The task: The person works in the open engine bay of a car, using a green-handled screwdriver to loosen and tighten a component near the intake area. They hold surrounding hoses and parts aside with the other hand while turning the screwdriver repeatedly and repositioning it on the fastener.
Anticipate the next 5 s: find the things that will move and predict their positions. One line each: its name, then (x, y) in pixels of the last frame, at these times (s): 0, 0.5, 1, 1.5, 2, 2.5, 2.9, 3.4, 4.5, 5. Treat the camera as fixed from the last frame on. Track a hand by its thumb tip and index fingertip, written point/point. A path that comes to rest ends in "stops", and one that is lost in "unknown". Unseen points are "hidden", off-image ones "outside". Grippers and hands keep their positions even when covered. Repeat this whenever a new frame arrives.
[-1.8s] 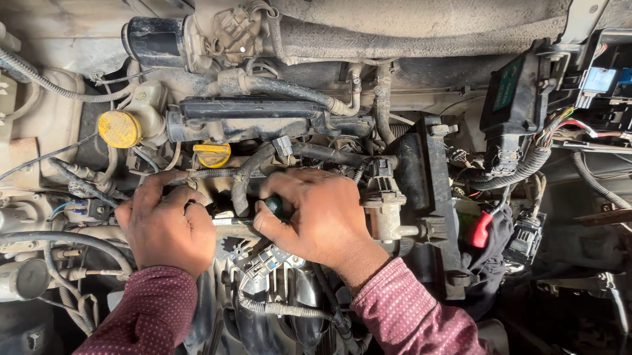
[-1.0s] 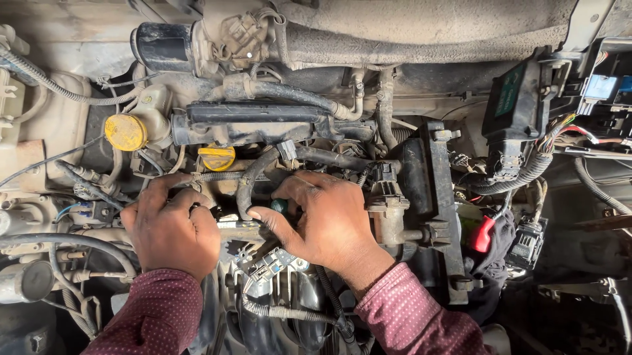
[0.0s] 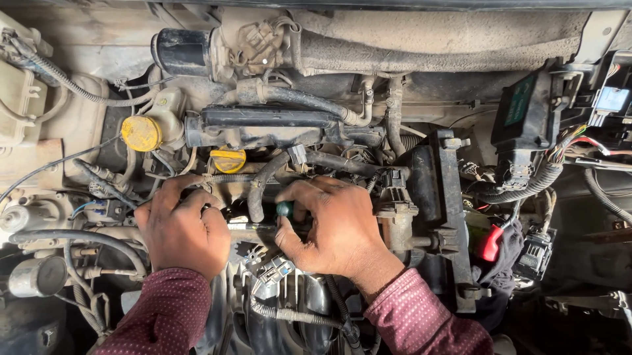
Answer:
green-handled screwdriver: (284, 210) (288, 198) (274, 181) (286, 189) (298, 198) (301, 203) (296, 194) (295, 199) (297, 183) (289, 182)
right hand: (282, 228)/(283, 201) (279, 212)/(291, 188) (270, 192)/(284, 162) (270, 202)/(300, 201) (278, 204)/(304, 199) (290, 221)/(288, 200) (283, 209)/(300, 189) (295, 223)/(292, 199) (288, 195)/(293, 181) (290, 205)/(302, 187)

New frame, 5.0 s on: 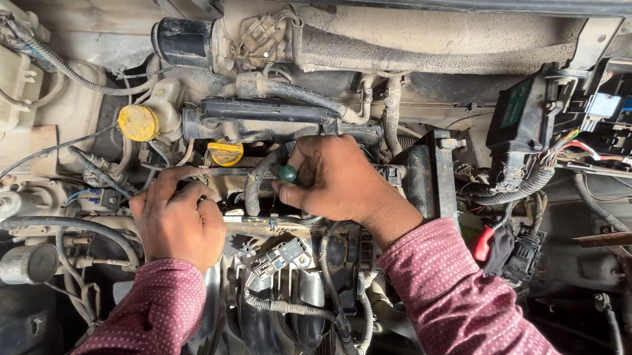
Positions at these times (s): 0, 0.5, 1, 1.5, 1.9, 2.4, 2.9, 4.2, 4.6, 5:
green-handled screwdriver: (286, 175) (292, 174) (290, 169) (290, 172) (297, 169) (294, 172) (300, 166) (303, 166) (300, 173) (304, 168)
right hand: (287, 198)/(299, 180) (276, 186)/(283, 176) (286, 187)/(301, 176) (281, 193)/(291, 182) (286, 185)/(301, 173) (287, 194)/(300, 176) (274, 177)/(303, 191) (290, 176)/(302, 173) (291, 190)/(298, 180) (287, 173)/(299, 169)

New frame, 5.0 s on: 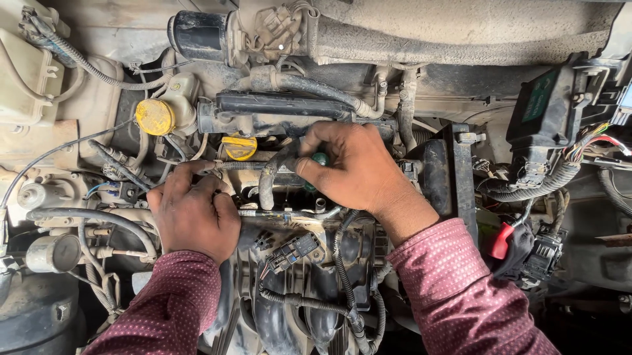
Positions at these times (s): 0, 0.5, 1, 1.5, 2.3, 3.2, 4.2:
green-handled screwdriver: (318, 161) (309, 160) (315, 161) (343, 146) (227, 156) hidden (235, 173)
left hand: (220, 199)/(222, 188) (220, 198)/(222, 190) (219, 199)/(221, 190) (216, 200)/(218, 190) (219, 198)/(217, 189) (221, 201)/(223, 191) (247, 206)/(231, 198)
right hand: (301, 166)/(313, 162) (303, 179)/(322, 174) (289, 174)/(309, 180) (312, 133)/(335, 159) (203, 167)/(239, 155) (240, 175)/(248, 169) (227, 185)/(248, 172)

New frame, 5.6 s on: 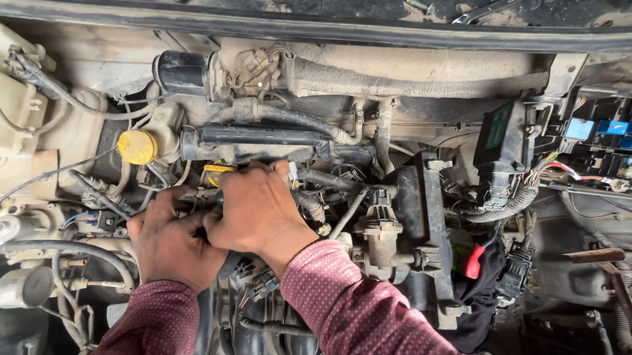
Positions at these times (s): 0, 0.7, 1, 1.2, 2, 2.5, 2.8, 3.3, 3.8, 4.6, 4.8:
left hand: (222, 225)/(217, 212) (217, 226)/(219, 221) (224, 234)/(217, 229) (225, 234)/(214, 218) (219, 224)/(213, 223) (219, 221)/(216, 222) (220, 218)/(216, 217) (225, 227)/(211, 225) stops
right hand: (212, 226)/(236, 207) (209, 225)/(230, 206) (206, 214)/(231, 203) (204, 209)/(211, 198) (197, 213)/(221, 196) (209, 214)/(225, 194) (209, 217)/(218, 191) (196, 213)/(221, 196) (201, 222)/(225, 208) (199, 217)/(220, 208) (195, 217)/(224, 208)

